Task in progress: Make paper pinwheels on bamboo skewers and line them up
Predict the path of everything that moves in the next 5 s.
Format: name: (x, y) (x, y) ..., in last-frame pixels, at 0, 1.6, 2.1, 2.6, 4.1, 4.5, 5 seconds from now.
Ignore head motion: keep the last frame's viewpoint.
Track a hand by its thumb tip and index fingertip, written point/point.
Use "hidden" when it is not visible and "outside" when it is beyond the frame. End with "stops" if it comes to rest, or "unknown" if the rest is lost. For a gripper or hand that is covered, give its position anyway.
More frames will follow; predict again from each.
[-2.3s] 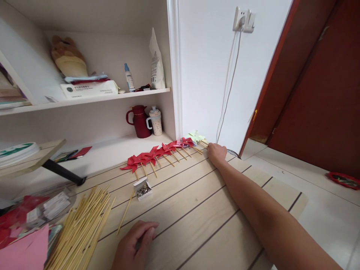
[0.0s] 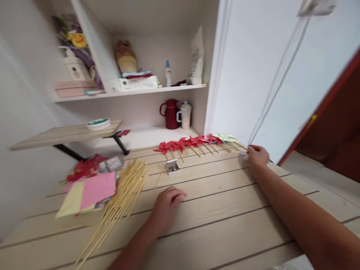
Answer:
left hand: (182, 194)/(187, 198) (177, 205)/(179, 205) outside/(61, 254) (58, 235)/(63, 227) (100, 235)/(95, 243) (108, 226)/(109, 223) outside/(107, 229)
right hand: (248, 149)/(248, 148) (179, 197)/(177, 198) stops

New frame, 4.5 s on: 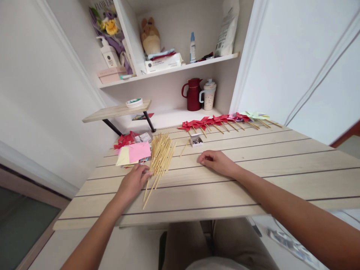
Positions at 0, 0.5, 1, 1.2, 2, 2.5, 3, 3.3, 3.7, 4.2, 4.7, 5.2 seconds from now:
pile of bamboo skewers: (160, 157) (160, 156) (161, 156) (160, 156) (159, 150) (159, 151) (159, 154) stops
left hand: (150, 173)/(149, 173) (148, 198)/(149, 176) (151, 181)/(150, 164) (149, 188)/(147, 182) (158, 181)/(163, 181) (156, 180)/(162, 178) (161, 182)/(162, 185) (161, 181)/(164, 182) (161, 179)/(165, 180) (159, 179)/(164, 177) stops
right hand: (202, 162)/(200, 164) (202, 162)/(200, 164) (203, 162)/(199, 163) (200, 159)/(196, 160) (173, 154)/(169, 156) (172, 152)/(169, 148) (161, 130)/(161, 127) (152, 138)/(151, 137) (154, 136)/(153, 137) (156, 139)/(152, 130) (164, 133)/(161, 132) (160, 139)/(154, 139)

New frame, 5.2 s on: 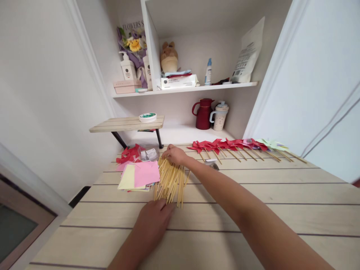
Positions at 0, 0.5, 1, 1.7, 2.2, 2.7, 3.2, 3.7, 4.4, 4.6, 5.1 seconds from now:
left hand: (167, 212)/(174, 207) (168, 212)/(174, 207) (165, 210)/(172, 208) (163, 212)/(171, 203) (165, 212)/(170, 208) (163, 214)/(165, 217) (174, 226)/(180, 219) (175, 211)/(182, 198) (175, 213)/(173, 217) (173, 211)/(170, 219) (173, 208)/(170, 216)
right hand: (170, 158)/(163, 157) (167, 165)/(160, 166) (185, 168)/(181, 171) (184, 168)/(178, 171) (185, 174)/(182, 172) (179, 176)/(175, 171) (184, 168)/(179, 164) (183, 179)/(183, 182) (162, 188)/(155, 168) (156, 180)/(152, 176) (159, 181)/(150, 166)

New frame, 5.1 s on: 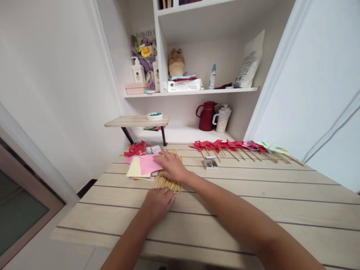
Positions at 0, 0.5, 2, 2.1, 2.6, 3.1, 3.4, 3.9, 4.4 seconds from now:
pink paper square: (150, 164) (168, 153) (208, 165) (206, 164) (212, 172) (214, 172) (213, 174) (199, 164) (200, 162)
left hand: (174, 194)/(171, 201) (169, 192)/(168, 199) (207, 165)/(206, 163) (207, 164)/(207, 162) (212, 169)/(212, 167) (211, 167)/(212, 167) (217, 174)/(213, 171) (201, 162)/(198, 159) (200, 161)/(200, 157)
right hand: (162, 172)/(155, 159) (176, 152)/(178, 153) (231, 158)/(223, 150) (225, 162)/(219, 151) (220, 168)/(218, 154) (222, 167)/(221, 152) (221, 169)/(219, 155) (220, 168)/(222, 155) (209, 176)/(204, 172)

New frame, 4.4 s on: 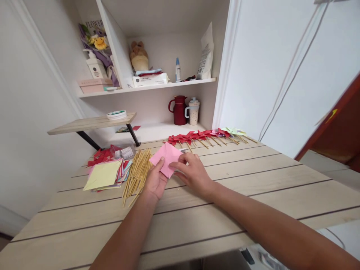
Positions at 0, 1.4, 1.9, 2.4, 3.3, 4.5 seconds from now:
pink paper square: (167, 158) (171, 157) (172, 158) (180, 163) (185, 153) (168, 157)
left hand: (166, 156)/(167, 152) (179, 163)/(178, 162) (179, 163)/(179, 162) (178, 168)/(183, 168) (172, 160)/(173, 152) (169, 158)/(167, 158)
right hand: (176, 170)/(171, 167) (178, 165)/(180, 166) (178, 164)/(180, 164) (181, 168)/(179, 152) (186, 156)/(184, 156) (187, 157)/(188, 144)

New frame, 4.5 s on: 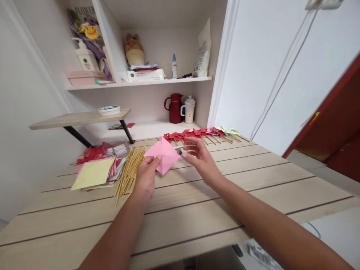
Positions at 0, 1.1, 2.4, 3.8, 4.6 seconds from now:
pink paper square: (163, 155) (165, 155) (166, 154) (178, 158) (179, 156)
left hand: (164, 156)/(162, 156) (169, 158)/(167, 161) (169, 158)/(168, 158) (169, 158)/(161, 145) (178, 162)/(175, 158)
right hand: (182, 155)/(184, 141) (174, 164)/(175, 165) (175, 160)/(179, 150) (179, 159)/(178, 159) (178, 160)/(177, 159)

